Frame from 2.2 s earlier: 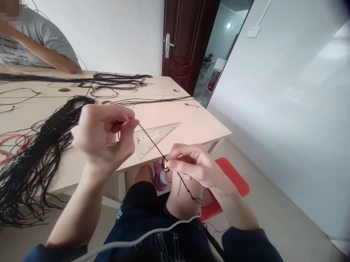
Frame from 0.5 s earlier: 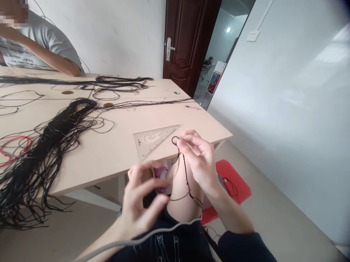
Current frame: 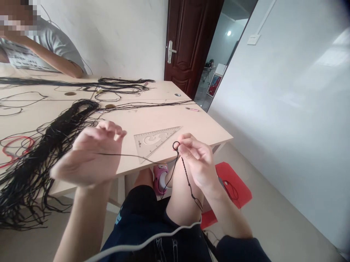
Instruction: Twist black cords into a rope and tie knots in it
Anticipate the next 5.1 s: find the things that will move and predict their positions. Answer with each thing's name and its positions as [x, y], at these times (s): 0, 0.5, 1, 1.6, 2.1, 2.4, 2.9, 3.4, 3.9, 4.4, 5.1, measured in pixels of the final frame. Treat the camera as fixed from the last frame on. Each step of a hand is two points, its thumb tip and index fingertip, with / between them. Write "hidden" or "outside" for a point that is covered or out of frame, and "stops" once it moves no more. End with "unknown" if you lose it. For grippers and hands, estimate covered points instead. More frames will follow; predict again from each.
black twisted cord with knots: [179, 151] [176, 149] [167, 151] [170, 154] [170, 151] [171, 154] [168, 151] [170, 151] [172, 153] [174, 154] [176, 156]
right hand: [178, 148]/[175, 150] [176, 145]/[173, 147] [169, 150]/[166, 151] [170, 152]/[168, 158] [172, 148]/[170, 154] [173, 148]/[171, 153] [169, 152]/[164, 151] [173, 152]/[165, 153] [173, 154]/[169, 156] [173, 155]/[171, 156] [179, 153]/[173, 157]

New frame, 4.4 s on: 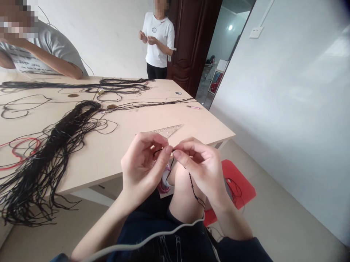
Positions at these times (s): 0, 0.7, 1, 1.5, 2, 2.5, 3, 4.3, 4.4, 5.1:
black twisted cord with knots: [173, 151] [175, 153] [173, 153] [176, 154] [177, 154] [178, 157] [175, 156] [175, 156] [174, 154] [173, 160]
left hand: [170, 149]/[167, 146] [167, 147]/[171, 147] [166, 144]/[170, 146] [170, 154]/[171, 150] [171, 153]/[174, 156] [176, 155]/[176, 159] [167, 155]/[174, 157] [168, 162]/[170, 163] [171, 163]/[173, 161] [158, 165]/[168, 171]
right hand: [172, 152]/[171, 154] [178, 150]/[173, 154] [173, 154]/[172, 156] [178, 151]/[174, 156] [181, 154]/[180, 143] [179, 157]/[181, 152] [177, 155]/[171, 154] [176, 154]/[175, 163] [176, 152]/[174, 160] [174, 158]/[173, 166]

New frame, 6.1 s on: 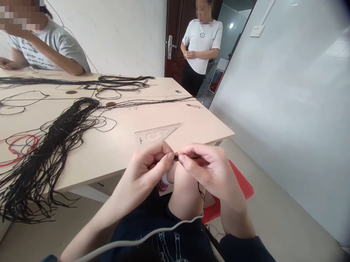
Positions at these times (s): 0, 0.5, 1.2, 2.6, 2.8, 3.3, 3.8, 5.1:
left hand: [175, 155]/[172, 169] [176, 158]/[176, 165] [168, 154]/[176, 164] [173, 136]/[166, 157] [171, 137]/[165, 159] [168, 146]/[168, 165] [164, 165]/[165, 162] [159, 160]/[165, 158]
right hand: [180, 159]/[175, 165] [178, 160]/[175, 163] [177, 163]/[178, 172] [176, 157]/[175, 165] [176, 159]/[175, 168] [176, 167]/[176, 175] [175, 163]/[180, 170] [170, 162]/[173, 167]

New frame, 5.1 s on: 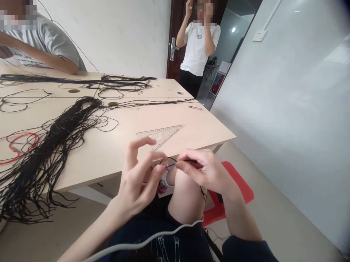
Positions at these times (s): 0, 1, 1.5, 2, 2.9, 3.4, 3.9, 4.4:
black twisted cord with knots: [176, 163] [183, 168] [184, 169] [185, 170] [181, 179] [187, 233] [185, 237] [158, 176]
left hand: [163, 162]/[169, 160] [179, 163]/[174, 178] [181, 164]/[173, 181] [183, 167]/[180, 181] [177, 183]/[175, 193] [183, 238]/[184, 244] [183, 243]/[185, 230] [134, 176]/[134, 172]
right hand: [174, 164]/[177, 169] [187, 168]/[184, 181] [188, 173]/[183, 184] [188, 172]/[189, 189] [182, 178]/[183, 190] [181, 246]/[171, 220] [189, 243]/[179, 232] [158, 184]/[164, 186]

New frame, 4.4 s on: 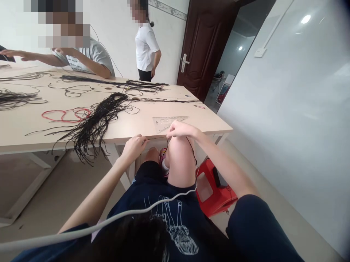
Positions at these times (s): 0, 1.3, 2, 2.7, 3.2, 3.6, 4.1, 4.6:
black twisted cord with knots: [167, 137] [200, 144] [217, 149] [217, 152] [213, 165] [212, 168] stops
left hand: [151, 136]/[151, 136] [185, 133]/[180, 119] [186, 135]/[181, 121] [190, 146]/[187, 129] [193, 172]/[182, 153] [191, 180]/[182, 160] [190, 178]/[181, 159] [190, 176]/[180, 158]
right hand: [167, 137]/[171, 140] [202, 143]/[202, 146] [228, 150]/[229, 154] [227, 154]/[227, 158] [224, 166]/[224, 170] [223, 168]/[223, 172] [219, 165]/[218, 169] [221, 168]/[218, 168]

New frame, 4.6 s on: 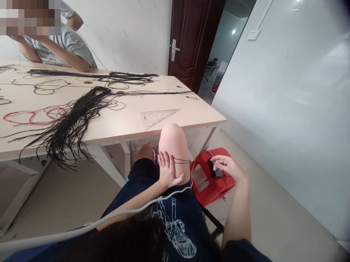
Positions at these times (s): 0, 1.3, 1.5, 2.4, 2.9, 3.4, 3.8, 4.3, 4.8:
black twisted cord with knots: [203, 161] [182, 137] [179, 138] [164, 135] [163, 135] [179, 137] [199, 142] [205, 146] [205, 145]
left hand: [184, 172]/[171, 155] [181, 140]/[176, 130] [181, 140]/[176, 126] [139, 144]/[135, 144] [156, 124]/[150, 115] [173, 127]/[168, 113] [175, 130]/[171, 114] [178, 131]/[173, 115] [178, 131]/[170, 113]
right hand: [215, 162]/[212, 161] [184, 134]/[182, 134] [181, 136]/[181, 136] [165, 136]/[169, 139] [159, 132]/[163, 132] [178, 136]/[183, 141] [204, 140]/[208, 146] [211, 146]/[215, 153] [212, 144]/[216, 152]

